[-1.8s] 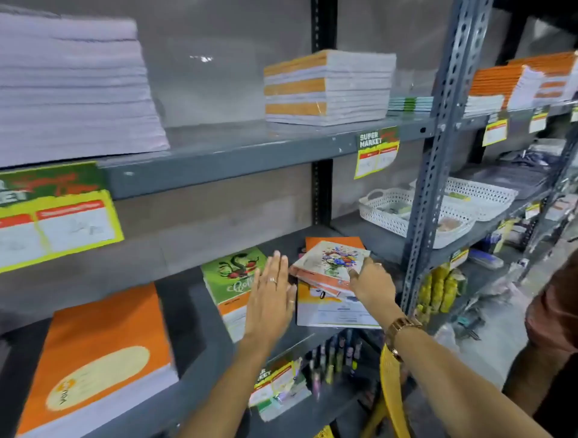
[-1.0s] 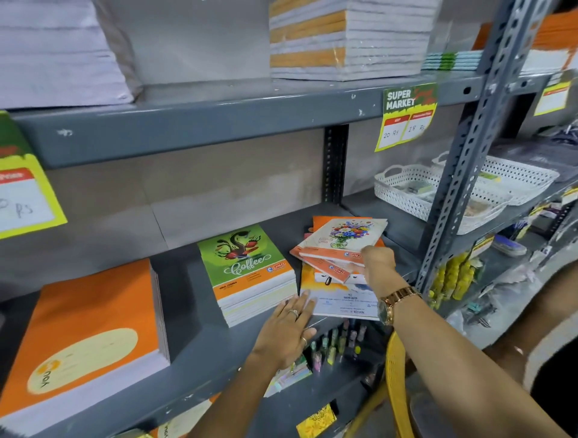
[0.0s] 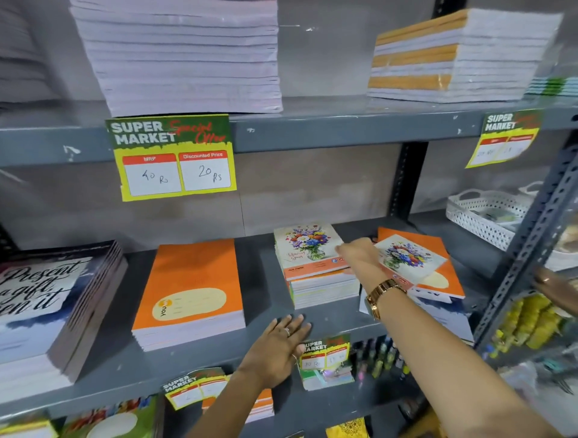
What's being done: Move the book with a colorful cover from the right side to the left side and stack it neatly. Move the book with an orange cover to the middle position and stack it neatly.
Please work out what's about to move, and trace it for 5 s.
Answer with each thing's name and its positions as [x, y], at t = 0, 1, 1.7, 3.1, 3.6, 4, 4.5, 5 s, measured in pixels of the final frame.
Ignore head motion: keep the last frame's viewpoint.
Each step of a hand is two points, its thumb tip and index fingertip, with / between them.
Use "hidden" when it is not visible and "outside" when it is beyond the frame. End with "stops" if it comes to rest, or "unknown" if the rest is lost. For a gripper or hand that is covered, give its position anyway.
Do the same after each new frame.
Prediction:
flower bouquet cover notebook: [408, 258] [410, 251] [324, 232] [314, 247] stops
orange cover notebook: [432, 256] [432, 256] [432, 256] [421, 254] [421, 251] [428, 223] [312, 224] [189, 262]
left hand: [304, 342]/[312, 316] [359, 329]/[363, 300] [310, 337]/[315, 309] [393, 282]/[385, 265] [388, 276]/[390, 262] [387, 252]/[389, 249] [277, 257]/[272, 252] [142, 297]/[145, 294]
right hand: [340, 249]/[344, 252] [412, 272]/[409, 276] [359, 241]/[355, 246] [429, 279]/[449, 291] [452, 277]/[460, 276] [463, 259]/[466, 252] [346, 256]/[351, 249] [225, 284]/[228, 279]

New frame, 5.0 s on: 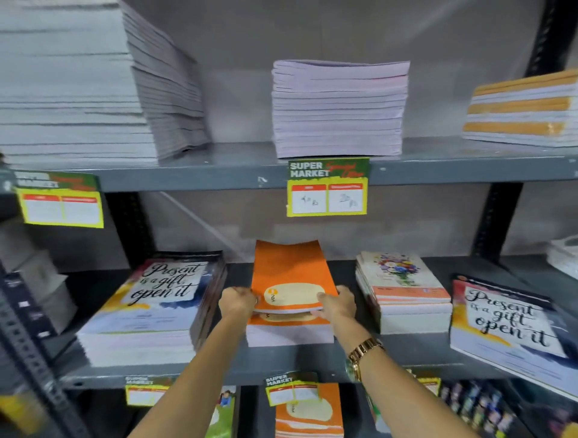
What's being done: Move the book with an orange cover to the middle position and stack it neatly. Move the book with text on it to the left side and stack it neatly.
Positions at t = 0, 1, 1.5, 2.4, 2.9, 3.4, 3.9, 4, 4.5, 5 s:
orange cover notebook: [292, 275] [283, 287] stops
"Present is a gift, open it" notebook: [512, 327] [512, 327] [523, 323] [507, 283] [333, 258] [184, 261] [144, 285] [143, 284] [137, 291] [143, 291]
left hand: [256, 298]/[257, 296] [401, 304]/[399, 300] [478, 344]/[462, 337] [435, 300]/[441, 292] [277, 283]/[282, 274] [131, 299]/[134, 283] [90, 324]/[100, 310] [95, 327]/[109, 311] [118, 321]/[125, 307] [126, 328]/[129, 307]
right hand: [320, 298]/[322, 294] [497, 319]/[490, 311] [567, 368]/outside [563, 328]/[577, 334] [379, 285]/[390, 282] [236, 275]/[247, 275] [183, 301]/[203, 291] [185, 299]/[199, 284] [161, 319]/[171, 301] [157, 329]/[172, 312]

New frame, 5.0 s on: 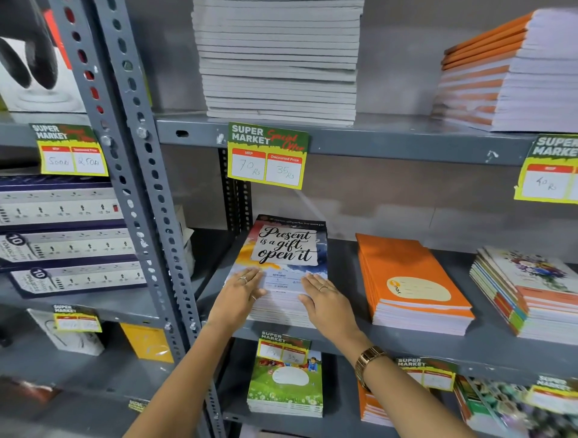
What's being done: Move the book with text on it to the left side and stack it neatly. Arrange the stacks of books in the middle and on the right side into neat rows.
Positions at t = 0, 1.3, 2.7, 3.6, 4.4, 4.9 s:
"Present is a gift, open it" notebook: [284, 255] [282, 255] [268, 253] stops
left hand: [264, 287]/[261, 268] [272, 288]/[261, 272] [401, 303]/[404, 279] stops
right hand: [299, 293]/[302, 278] [303, 289]/[309, 292] [432, 342]/[433, 313] [436, 344]/[433, 312] [435, 343]/[433, 313] [439, 349]/[434, 315]

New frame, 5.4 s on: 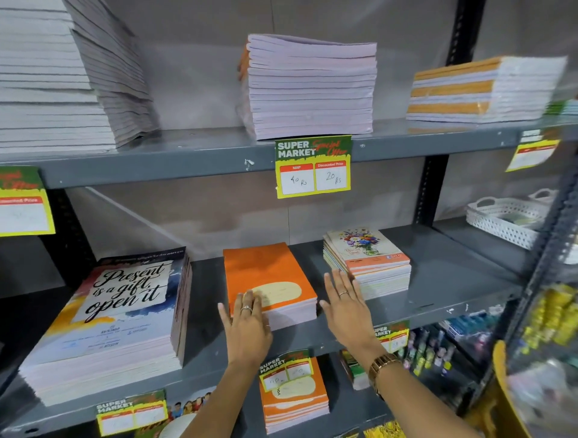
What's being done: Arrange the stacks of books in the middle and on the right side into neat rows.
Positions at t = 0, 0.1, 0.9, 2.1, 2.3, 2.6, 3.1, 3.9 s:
left hand: [266, 310]/[256, 284] [278, 307]/[268, 284] [366, 269]/[352, 249] [360, 273]/[352, 258] [358, 276]/[352, 257] [357, 276]/[352, 256] [370, 272]/[362, 249] [367, 273]/[363, 250]
right hand: [323, 309]/[329, 289] [336, 307]/[344, 286] [392, 264]/[390, 245] [398, 265]/[389, 252] [399, 266]/[390, 252] [399, 265]/[389, 250] [395, 282]/[392, 268] [394, 286]/[389, 264]

